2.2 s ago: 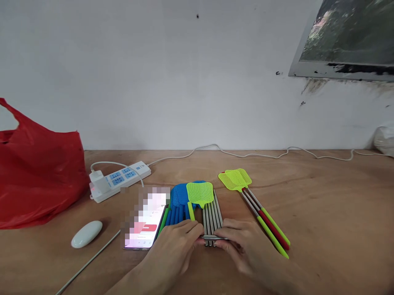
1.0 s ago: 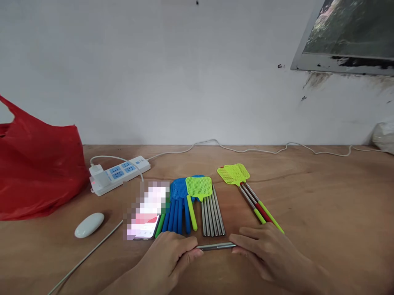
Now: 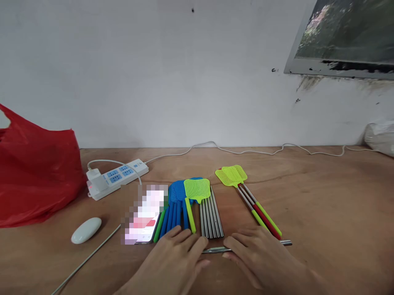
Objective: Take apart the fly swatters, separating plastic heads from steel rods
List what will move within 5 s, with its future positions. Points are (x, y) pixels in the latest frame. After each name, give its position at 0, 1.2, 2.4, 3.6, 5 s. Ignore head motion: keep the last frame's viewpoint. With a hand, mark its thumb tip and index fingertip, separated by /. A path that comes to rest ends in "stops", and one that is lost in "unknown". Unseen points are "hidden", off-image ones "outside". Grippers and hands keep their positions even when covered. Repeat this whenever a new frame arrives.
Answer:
steel rod: (234, 247) (222, 238) (225, 200) (220, 210) (220, 210)
steel swatter rod: (245, 199) (245, 199) (245, 199) (244, 197) (240, 213)
lime green swatter head: (228, 175) (228, 175) (228, 175) (227, 177) (215, 179)
lime green handle grip: (260, 220) (260, 220) hidden (265, 231) (268, 253)
left hand: (201, 255)/(201, 262) (194, 245)/(194, 256) (189, 211)/(198, 204) (189, 222)/(196, 226) (185, 229)/(185, 241)
right hand: (227, 249)/(233, 258) (237, 242)/(241, 249) (227, 208)/(226, 213) (243, 190)/(247, 195) (224, 204)/(224, 206)

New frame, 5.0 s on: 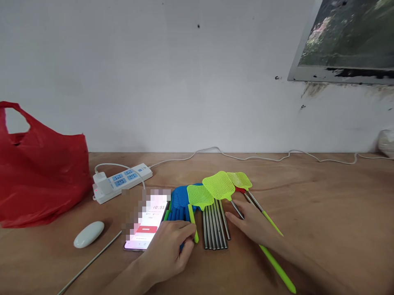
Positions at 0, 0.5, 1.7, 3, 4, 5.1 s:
steel swatter rod: (245, 222) (241, 227) (247, 220) (251, 214) (249, 209) (233, 211)
lime green swatter head: (219, 185) (215, 195) (221, 179) (222, 191) (219, 190) (199, 195)
lime green handle grip: (278, 269) (278, 273) (279, 268) (284, 264) (279, 223) (262, 218)
left hand: (187, 237)/(187, 251) (188, 239)/(188, 251) (188, 239)/(187, 249) (188, 238)/(189, 249) (190, 236)/(193, 247) (184, 222)/(186, 234)
right hand: (228, 213)/(228, 215) (225, 220)/(232, 226) (233, 198)/(232, 211) (232, 200)/(235, 208) (236, 206)/(230, 203) (215, 207)/(207, 200)

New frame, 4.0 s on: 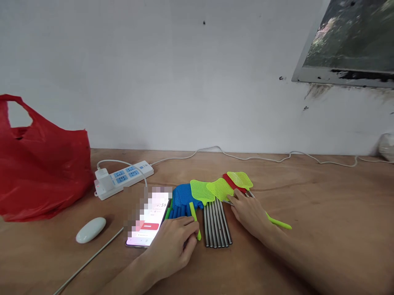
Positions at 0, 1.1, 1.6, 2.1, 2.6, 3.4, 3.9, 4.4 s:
steel swatter rod: (249, 208) (234, 210) (236, 211) (248, 209) (224, 208) (243, 207) (239, 212) (237, 212)
lime green swatter head: (220, 189) (200, 193) (194, 195) (194, 195) (194, 195) (194, 195) (194, 195) (197, 191)
lime green handle grip: (279, 223) (265, 218) (280, 227) (231, 236) (214, 225) (204, 215) (204, 217) (203, 221)
left hand: (191, 233)/(194, 245) (186, 219)/(187, 232) (186, 219)/(187, 231) (190, 224)/(193, 235) (205, 238)/(199, 246) (200, 225)/(199, 216) (197, 218)/(199, 202) (194, 215)/(198, 204)
right hand: (236, 205)/(231, 202) (216, 206)/(208, 199) (224, 205)/(223, 208) (249, 179)/(245, 211) (228, 200)/(224, 205) (245, 184)/(244, 193) (240, 187)/(239, 198) (237, 189)/(234, 200)

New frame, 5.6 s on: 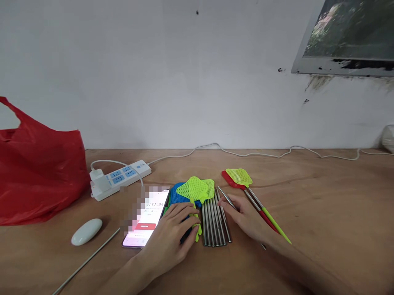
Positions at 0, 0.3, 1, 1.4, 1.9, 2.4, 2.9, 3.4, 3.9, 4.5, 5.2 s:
steel swatter rod: (240, 215) (236, 211) (240, 205) (240, 206) (234, 203) (229, 200) (234, 204) (234, 212) (230, 200) (235, 201) (224, 194)
lime green swatter head: (193, 189) (192, 189) (208, 188) (215, 183) (212, 184) (213, 184) (210, 187) (207, 196) (215, 198) (217, 200) (205, 193)
lime green swatter head: (208, 188) (207, 187) (211, 192) (218, 186) (214, 187) (214, 186) (209, 185) (201, 184) (201, 184) (203, 184) (199, 189)
left hand: (196, 225)/(202, 228) (196, 226)/(201, 230) (196, 225)/(201, 230) (196, 225)/(201, 230) (196, 225)/(201, 229) (195, 226)/(202, 229) (195, 225)/(200, 229) (194, 223)/(199, 228) (193, 224)/(199, 229) (201, 202)/(204, 188) (193, 211)/(194, 202)
right hand: (220, 202)/(220, 211) (218, 201)/(209, 198) (223, 194)/(217, 194) (232, 199)/(221, 188) (221, 197)/(219, 194) (221, 196)/(219, 196) (222, 199)/(212, 193) (220, 211)/(209, 197) (209, 206)/(210, 187) (217, 219)/(213, 190) (209, 207)/(202, 181)

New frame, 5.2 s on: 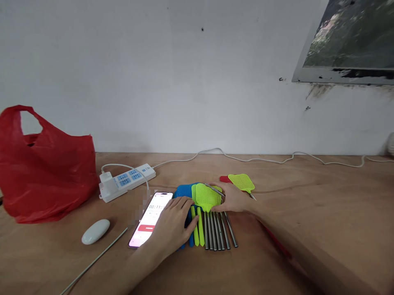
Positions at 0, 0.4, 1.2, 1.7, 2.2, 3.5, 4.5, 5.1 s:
steel swatter rod: (227, 198) (228, 198) (224, 198) (228, 198) (225, 200) (246, 218) (250, 230) (252, 234)
lime green swatter head: (208, 197) (207, 197) (201, 198) (203, 195) (199, 200) (211, 200) stops
lime green handle grip: (201, 227) (201, 229) (198, 246) stops
left hand: (197, 214)/(198, 205) (199, 222)/(203, 215) (190, 211)/(192, 213) (197, 218)/(199, 203) (198, 217)/(196, 200) (194, 215)/(199, 209) (206, 242)/(210, 242) (209, 246)/(217, 235)
right hand: (212, 211)/(206, 185) (212, 213)/(204, 186) (207, 215)/(201, 187) (209, 210)/(206, 186) (207, 217)/(202, 193) (229, 196)/(227, 210) (224, 219)/(232, 225) (220, 226)/(232, 235)

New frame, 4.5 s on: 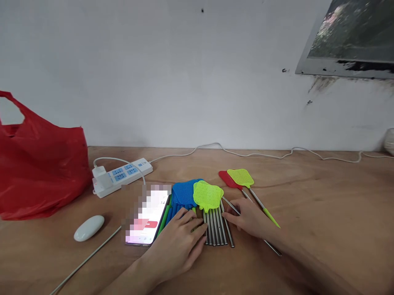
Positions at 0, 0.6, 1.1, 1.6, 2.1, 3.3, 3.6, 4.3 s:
steel rod: (227, 223) (226, 227) (228, 234) (230, 240) stops
steel swatter rod: (249, 225) (251, 229) (253, 229) (250, 219) (243, 213) (230, 237) (250, 218) (244, 219)
lime green swatter head: (209, 196) (209, 196) (209, 196) (209, 196) (211, 195) (203, 215) (202, 210) (206, 207)
lime green swatter head: (206, 193) (206, 193) (206, 193) (206, 193) (208, 193) (201, 195) (196, 205) (204, 205)
bunch of steel rods: (215, 225) (215, 226) (217, 234) (219, 245) stops
left hand: (205, 238)/(208, 237) (207, 242)/(215, 231) (209, 252)/(218, 244) (199, 225)/(202, 231) (199, 225)/(201, 231) (197, 205)/(187, 187) (196, 204)/(197, 200) (201, 209)/(196, 204)
right hand: (223, 214)/(231, 220) (219, 222)/(231, 230) (219, 230)/(235, 238) (228, 198)/(230, 207) (221, 207)/(219, 199) (224, 221)/(205, 221) (228, 211)/(222, 203) (216, 206)/(225, 212)

